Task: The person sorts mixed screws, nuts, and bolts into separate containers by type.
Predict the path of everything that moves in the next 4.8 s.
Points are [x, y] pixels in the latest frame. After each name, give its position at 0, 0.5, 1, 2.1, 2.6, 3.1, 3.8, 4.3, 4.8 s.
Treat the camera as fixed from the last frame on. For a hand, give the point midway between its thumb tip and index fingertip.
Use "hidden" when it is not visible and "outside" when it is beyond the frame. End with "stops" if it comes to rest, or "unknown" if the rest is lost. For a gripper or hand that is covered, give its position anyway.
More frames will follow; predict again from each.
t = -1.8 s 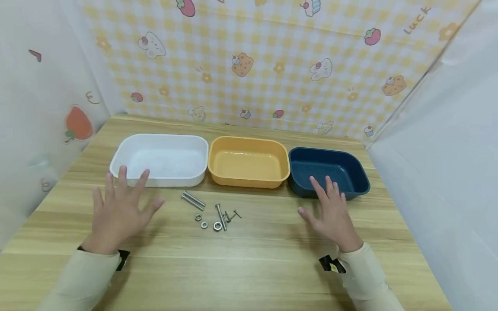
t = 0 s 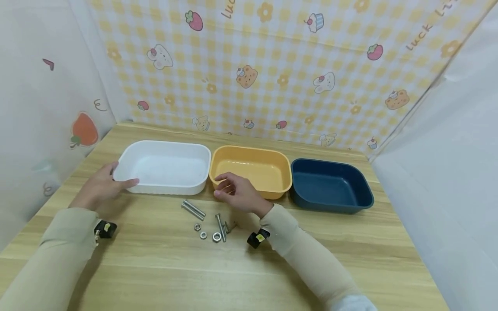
long silver bolt: [195, 207] [195, 207] [195, 207] [193, 208] [193, 207] [189, 204] [186, 186] [181, 176] [181, 166]
right hand: [211, 188] [196, 198] [188, 206] [188, 211] [189, 213] [185, 207] [181, 188] [176, 179] [173, 170]

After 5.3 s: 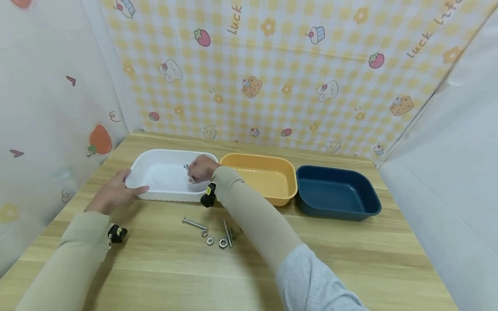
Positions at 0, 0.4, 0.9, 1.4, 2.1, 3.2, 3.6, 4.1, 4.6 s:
long silver bolt: [189, 171] [189, 174] [187, 178] [187, 178] hidden [205, 177] stops
long silver bolt: [195, 225] [195, 225] [195, 225] [195, 225] [195, 225] [193, 224] [194, 223] [193, 221] [184, 219]
right hand: [184, 175] [190, 178] [190, 179] [188, 180] [177, 178] [192, 222] [190, 229] [191, 225] [182, 219]

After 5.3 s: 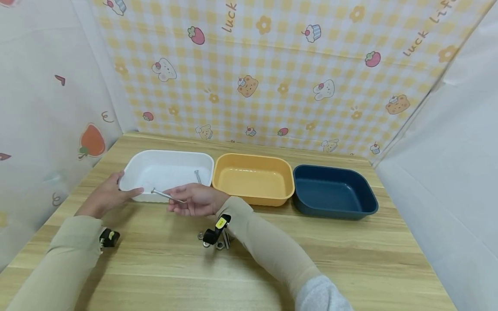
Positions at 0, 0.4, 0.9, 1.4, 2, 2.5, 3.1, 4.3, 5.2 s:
long silver bolt: [168, 196] [177, 180] [186, 174] [186, 181] [151, 177] stops
right hand: [162, 196] [165, 179] [180, 162] [182, 169] [183, 170] [184, 164] [191, 166] [212, 224] [213, 222]

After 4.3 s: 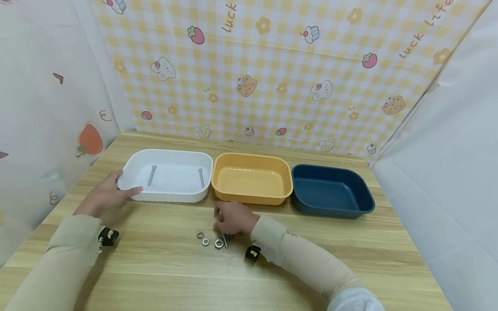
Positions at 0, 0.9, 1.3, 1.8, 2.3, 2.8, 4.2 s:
long silver bolt: [223, 235] [223, 231] [219, 224] [210, 207] [203, 194] [196, 180] [188, 181]
right hand: [211, 223] [212, 221] [208, 213] [201, 200] [194, 190] [189, 173] [185, 168]

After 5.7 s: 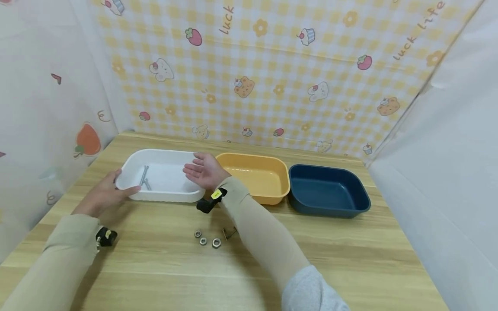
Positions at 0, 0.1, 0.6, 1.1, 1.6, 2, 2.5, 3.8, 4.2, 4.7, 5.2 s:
left hand: [125, 178] [126, 178] [130, 177] [165, 168] [206, 185] [215, 191] stops
right hand: [188, 158] [193, 157] [211, 152] [220, 167] [226, 205] [230, 220] [230, 226] [231, 220] [228, 214] [228, 206] [230, 197]

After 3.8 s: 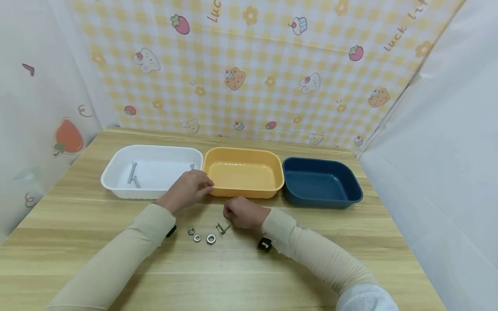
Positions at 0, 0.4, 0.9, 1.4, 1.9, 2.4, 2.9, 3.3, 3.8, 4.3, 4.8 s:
small dark screw: [229, 219] hidden hidden hidden [230, 179] [234, 171] [236, 168] [239, 169] [244, 171] stops
right hand: [224, 216] [221, 210] [221, 203] [223, 193] [225, 182] [229, 173] [232, 169] [236, 170] [242, 171] stops

